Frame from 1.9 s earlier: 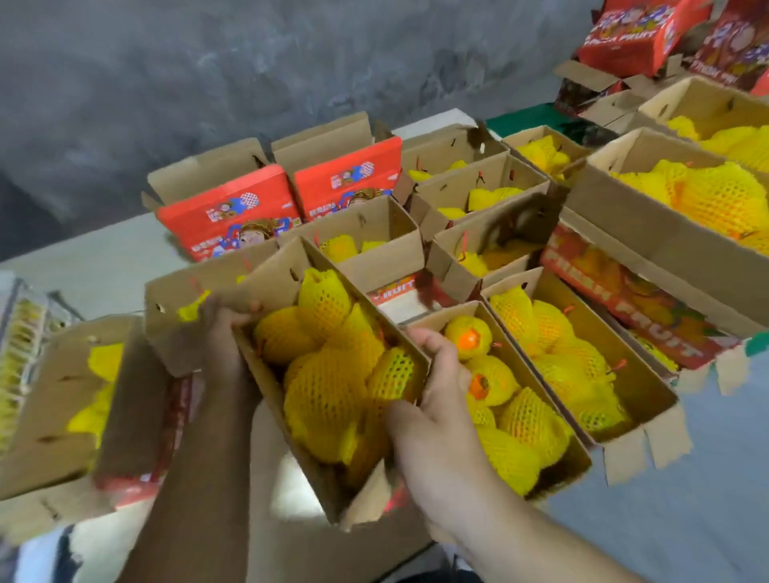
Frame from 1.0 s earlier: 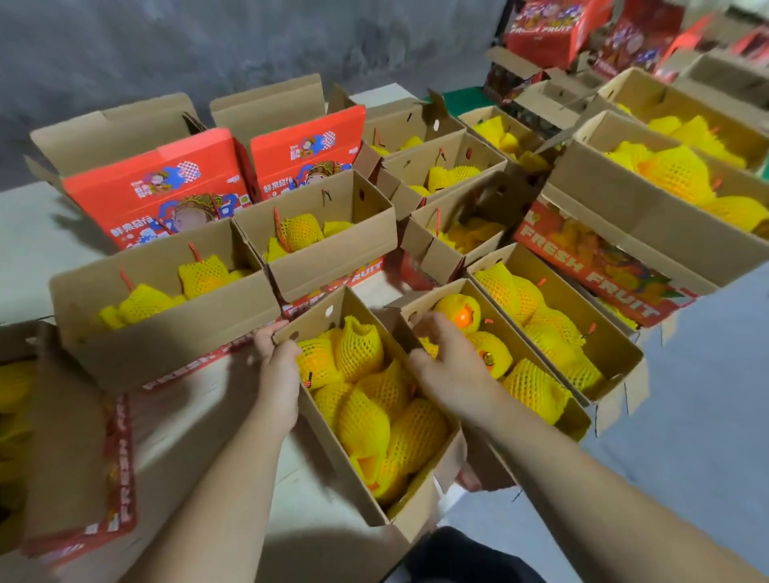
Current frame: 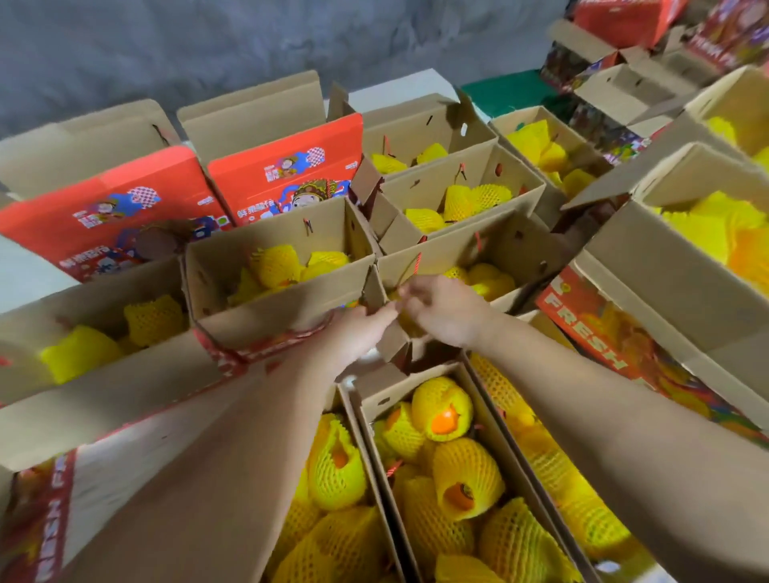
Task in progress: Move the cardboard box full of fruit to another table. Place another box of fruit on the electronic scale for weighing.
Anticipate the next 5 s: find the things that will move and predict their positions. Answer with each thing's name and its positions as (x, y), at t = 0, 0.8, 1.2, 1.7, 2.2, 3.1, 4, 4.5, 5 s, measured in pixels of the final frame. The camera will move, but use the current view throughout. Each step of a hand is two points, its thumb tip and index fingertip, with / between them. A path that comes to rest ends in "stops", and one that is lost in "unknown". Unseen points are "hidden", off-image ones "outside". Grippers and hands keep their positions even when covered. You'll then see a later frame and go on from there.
open cardboard fruit box with red cord handles: (471, 276) (431, 291) (421, 305) (422, 279) (374, 257) outside outside outside outside
left hand: (399, 295)/(379, 332) (351, 316)/(355, 325) unknown
right hand: (401, 304)/(405, 308) (472, 270)/(516, 218) (505, 252)/(511, 240) (533, 215)/(524, 201) (548, 109)/(534, 83) unknown

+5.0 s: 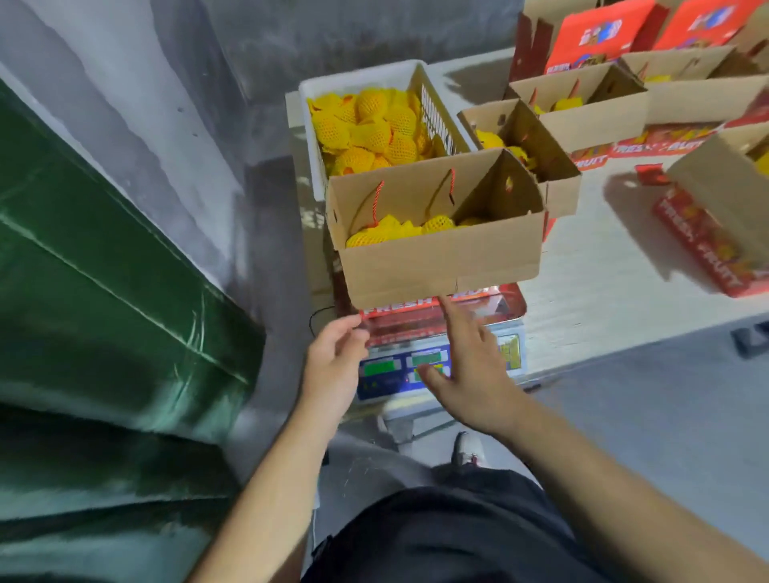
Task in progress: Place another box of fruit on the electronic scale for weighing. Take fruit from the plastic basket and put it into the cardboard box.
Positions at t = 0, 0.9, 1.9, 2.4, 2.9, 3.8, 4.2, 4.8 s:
left hand: (357, 329)/(366, 322) (383, 412)/(395, 394) (358, 118)/(364, 115) (367, 158)/(363, 154) (367, 157)/(365, 156) (376, 151)/(351, 118) (368, 142)/(352, 117) (368, 145)/(354, 113)
right hand: (420, 364)/(441, 302) (397, 413)/(395, 387) (445, 135)/(431, 127) (419, 150)/(409, 129) (382, 142)/(365, 125) (352, 128)/(361, 158) (398, 130)/(402, 108) (400, 138)/(402, 112)

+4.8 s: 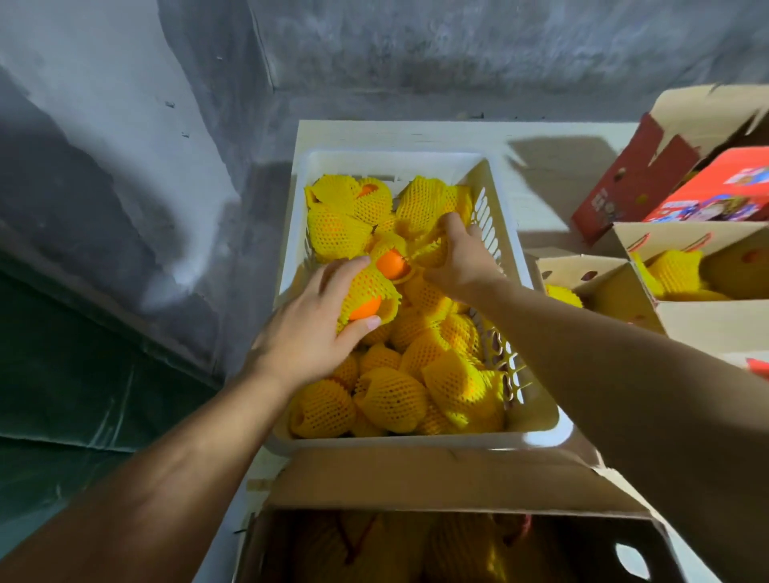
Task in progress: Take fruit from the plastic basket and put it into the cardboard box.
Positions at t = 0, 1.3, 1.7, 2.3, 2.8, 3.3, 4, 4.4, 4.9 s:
orange fruit in yellow foam net: (365, 297) outside outside outside stops
orange fruit in yellow foam net: (434, 244) outside outside outside (531, 564) stops
orange fruit in yellow foam net: (455, 383) (455, 383) (455, 383) (455, 383) (455, 383) (455, 383) (455, 383) (460, 389) (465, 367)
orange fruit in yellow foam net: (322, 409) hidden hidden hidden hidden hidden hidden (328, 404) (335, 394)
left hand: (375, 316)/(365, 255) outside unknown
right hand: (431, 273)/(442, 234) outside outside outside outside outside (448, 386)/(444, 334) (461, 420)/(450, 358) (452, 393)/(442, 339)

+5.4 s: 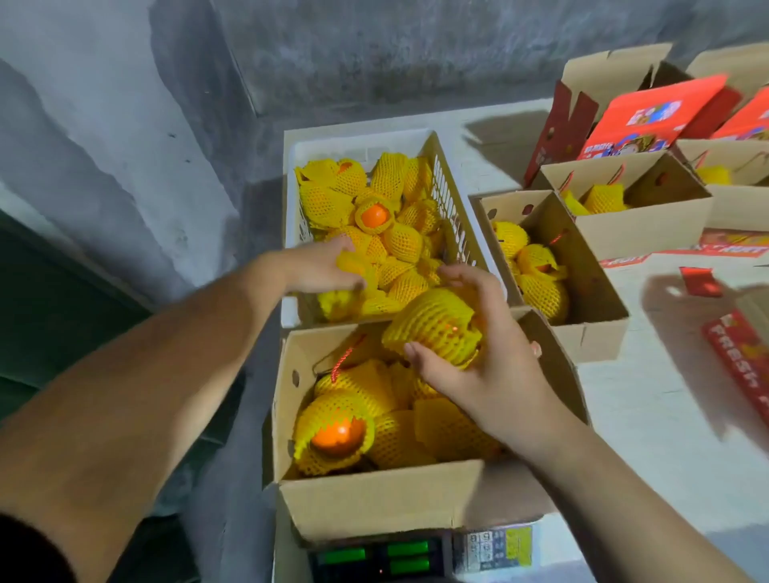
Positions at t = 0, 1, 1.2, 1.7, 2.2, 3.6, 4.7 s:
orange fruit in yellow foam net: (435, 328) (481, 531) (474, 549) (476, 568) (481, 387) (517, 407) (517, 407)
orange fruit in yellow foam net: (350, 285) hidden hidden (399, 369) stops
left hand: (362, 284)/(351, 255) (432, 560)/(429, 503) (409, 564)/(415, 522) (429, 572)/(427, 526) (374, 547)/(374, 517) (357, 333)/(370, 318) (347, 262)/(347, 216)
right hand: (405, 357)/(438, 271) (492, 561)/(424, 497) (547, 560)/(427, 541) outside (455, 451)/(476, 346) (443, 308)/(428, 294) (384, 236)/(381, 200)

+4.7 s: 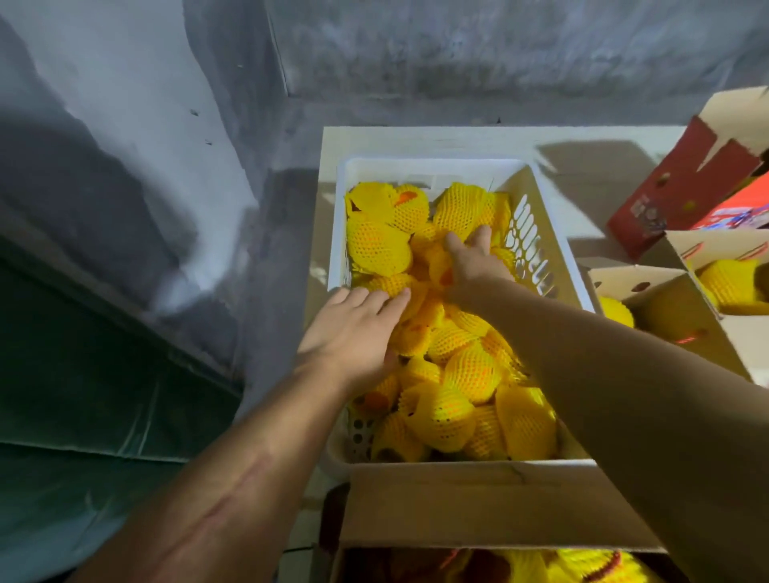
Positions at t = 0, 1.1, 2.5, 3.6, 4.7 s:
orange fruit in yellow foam net: (394, 295) (411, 335) outside outside outside
left hand: (405, 341)/(410, 276) (425, 367)/(424, 296) unknown
right hand: (446, 294)/(448, 247) (468, 341)/(467, 286) unknown

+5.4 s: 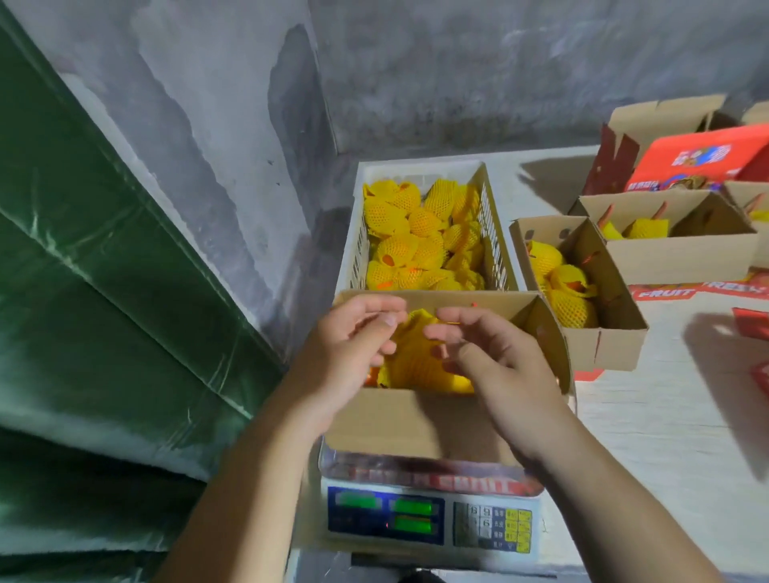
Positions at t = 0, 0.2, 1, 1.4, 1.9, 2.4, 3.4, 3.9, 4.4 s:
orange fruit in yellow foam net: hidden hidden hidden (383, 237) (393, 231) (392, 230) (393, 223) (406, 344) (414, 401)
orange fruit in yellow foam net: hidden (461, 236) (461, 236) (461, 236) (457, 236) (459, 244) (439, 254) (547, 375) (509, 465)
left hand: (386, 314)/(401, 302) (361, 221)/(375, 214) (389, 251)/(394, 254) (395, 252)/(394, 236) (408, 260)/(395, 226) (406, 257)/(393, 226) (411, 228)/(386, 213) (391, 316)/(367, 293) (519, 537)/(476, 457)
right hand: (454, 342)/(438, 317) (469, 271)/(459, 253) (406, 267)/(392, 240) (394, 251)/(409, 238) (449, 237)/(456, 220) (455, 256)/(458, 224) (431, 279)/(423, 223) (525, 414)/(554, 339) (550, 486)/(516, 423)

